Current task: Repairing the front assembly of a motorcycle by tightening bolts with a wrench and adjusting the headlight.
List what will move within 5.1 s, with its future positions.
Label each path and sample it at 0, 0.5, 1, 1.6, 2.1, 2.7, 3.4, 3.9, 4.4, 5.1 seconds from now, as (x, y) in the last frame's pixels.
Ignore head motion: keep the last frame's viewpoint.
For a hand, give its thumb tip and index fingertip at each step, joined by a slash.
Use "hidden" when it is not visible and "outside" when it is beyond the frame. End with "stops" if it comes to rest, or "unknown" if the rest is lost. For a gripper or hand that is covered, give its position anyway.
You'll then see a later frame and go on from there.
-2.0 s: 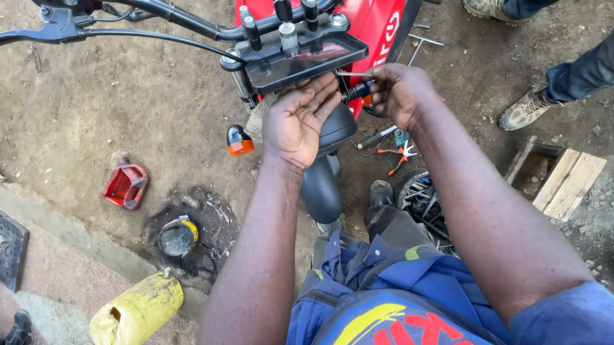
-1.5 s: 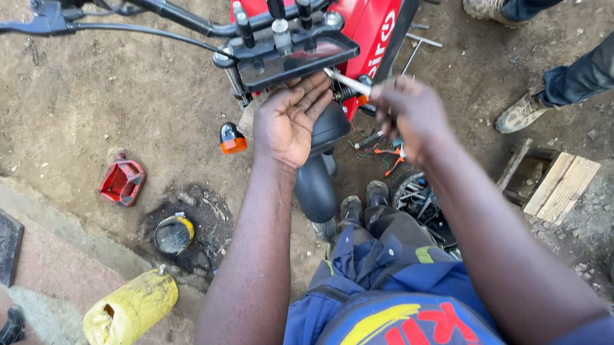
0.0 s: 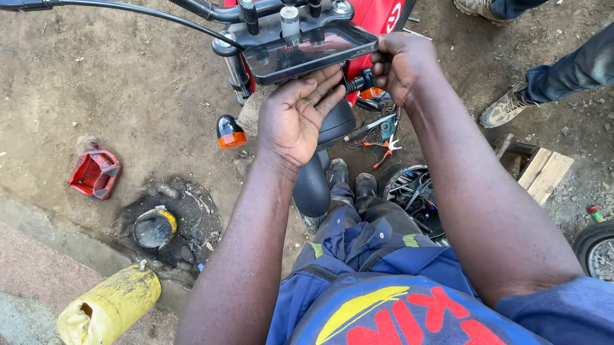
silver ring wrench: hidden (366, 87) (337, 101) (373, 86) (380, 60) (371, 80) (324, 100) (345, 101) (382, 83) (385, 75)
left hand: (312, 86)/(324, 71) (320, 84)/(323, 67) (315, 75)/(330, 60) (317, 84)/(322, 65) (314, 86)/(328, 67) (316, 86)/(327, 69) (311, 74)/(331, 63) (312, 79)/(330, 60) (316, 84)/(322, 67) (322, 92)/(326, 78)
right hand: (380, 47)/(380, 49) (376, 100)/(377, 98) (332, 120)/(328, 115) (393, 97)/(390, 86) (400, 57)/(398, 53) (380, 86)/(381, 93) (312, 116)/(311, 111) (347, 113)/(341, 110) (411, 90)/(400, 80) (413, 80)/(406, 78)

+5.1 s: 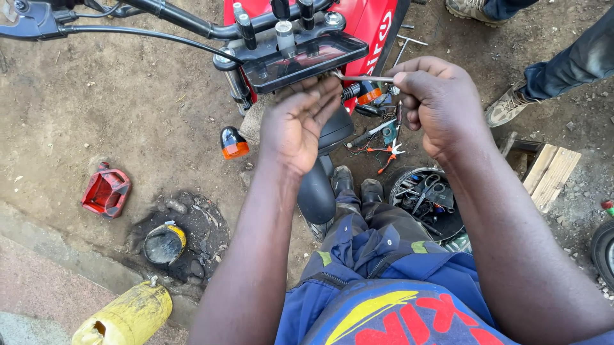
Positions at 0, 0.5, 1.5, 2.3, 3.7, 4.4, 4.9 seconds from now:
silver ring wrench: (373, 79) (367, 116) (334, 107) (335, 105) (368, 90) (326, 107) (324, 106)
left hand: (315, 99)/(318, 85) (288, 92)/(288, 64) (315, 94)/(313, 82) (312, 95)/(316, 69) (319, 94)/(316, 78) (310, 82)/(319, 73) (307, 82)/(322, 66)
right hand: (400, 82)/(394, 80) (399, 122)/(385, 111) (324, 131)/(324, 111) (335, 124)/(333, 122) (389, 97)/(390, 103) (323, 125)/(320, 127) (320, 130)/(314, 124)

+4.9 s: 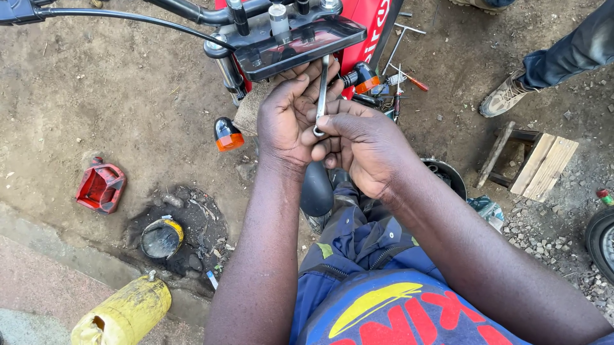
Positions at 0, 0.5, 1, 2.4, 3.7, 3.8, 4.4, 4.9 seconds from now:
silver ring wrench: (321, 96) (327, 97) (337, 93) (319, 108) (252, 115) (260, 118) (316, 93) (319, 89)
left hand: (304, 72)/(319, 54) (306, 74)/(312, 59) (309, 86)/(310, 61) (299, 98)/(286, 84) (252, 101)/(257, 83) (251, 100)/(256, 84) (253, 105)/(253, 88) (259, 107)/(258, 89)
right hand: (318, 121)/(312, 115) (317, 113)/(316, 90) (340, 109)/(328, 90) (326, 124)/(319, 115) (234, 142)/(239, 140) (247, 144)/(250, 140) (339, 101)/(332, 99) (346, 93)/(343, 95)

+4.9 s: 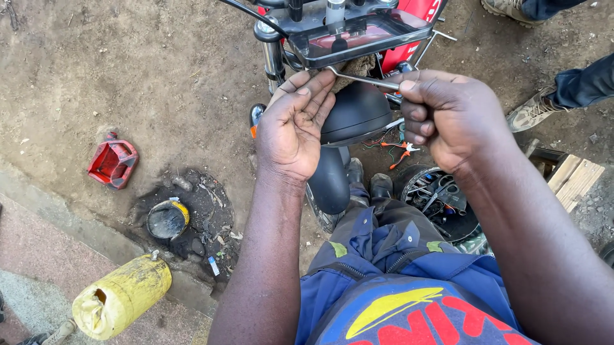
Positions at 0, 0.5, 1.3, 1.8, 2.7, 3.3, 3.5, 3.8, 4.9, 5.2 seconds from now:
silver ring wrench: (375, 82) (324, 109) (308, 105) (334, 103) (348, 106) (324, 107) (332, 107) (341, 106) (368, 83) (367, 87)
right hand: (404, 90)/(400, 91) (316, 138)/(314, 138) (291, 130)/(292, 129) (332, 118)/(323, 109) (353, 122)/(342, 120) (313, 135)/(308, 129) (327, 131)/(319, 124) (339, 120)/(333, 100) (385, 91)/(381, 83) (385, 96)/(381, 95)

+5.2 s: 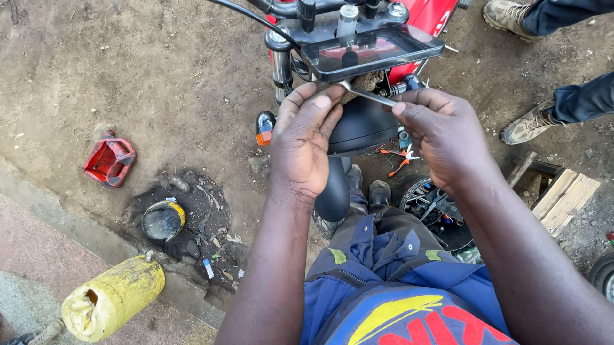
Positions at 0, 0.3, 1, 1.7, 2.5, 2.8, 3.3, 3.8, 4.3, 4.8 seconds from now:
silver ring wrench: (379, 99) (381, 121) (376, 121) (334, 118) (356, 115) (368, 110) (378, 99) (386, 106) (403, 104) (384, 100)
left hand: (322, 103)/(311, 86) (337, 77)/(289, 42) (313, 89)/(317, 85) (313, 104)/(318, 89) (313, 107)/(318, 88) (314, 107)/(319, 88) (314, 106)/(319, 89) (338, 105)/(336, 90) (365, 88)/(369, 72) (368, 86)/(378, 69)
right hand: (397, 109)/(393, 108) (401, 135)/(396, 131) (389, 137)/(383, 129) (320, 136)/(321, 137) (357, 130)/(348, 113) (368, 133)/(366, 109) (389, 114)/(380, 105) (395, 122)/(391, 116) (404, 121)/(390, 106) (377, 125)/(366, 112)

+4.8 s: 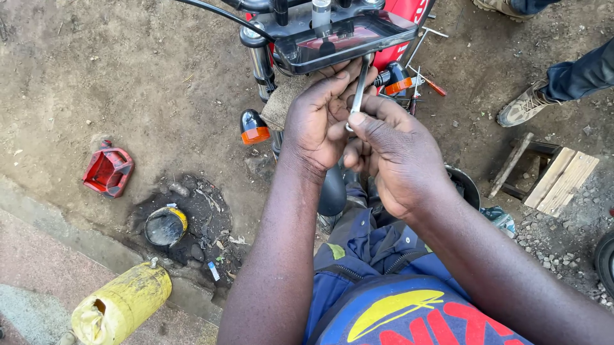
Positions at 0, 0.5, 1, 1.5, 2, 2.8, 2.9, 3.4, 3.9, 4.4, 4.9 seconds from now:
silver ring wrench: (360, 93) (366, 94) (386, 88) (401, 76) (405, 74) (398, 83) (373, 104) (315, 116) (302, 116) (306, 115) (314, 114)
left hand: (347, 79)/(355, 62) (344, 82)/(350, 57) (346, 82)/(349, 64) (348, 82)/(347, 66) (348, 82)/(350, 64) (351, 85)/(347, 67) (337, 98)/(328, 80) (297, 100)/(297, 81) (286, 92)/(291, 74) (284, 95)/(286, 77) (282, 95)/(287, 78)
right hand: (353, 118)/(344, 106) (361, 111)/(346, 99) (388, 98)/(384, 83) (418, 85)/(406, 81) (425, 80)/(416, 80) (415, 95)/(404, 94) (377, 119)/(369, 120) (305, 132)/(309, 140) (287, 145)/(287, 110) (291, 140)/(296, 92) (302, 129)/(298, 97)

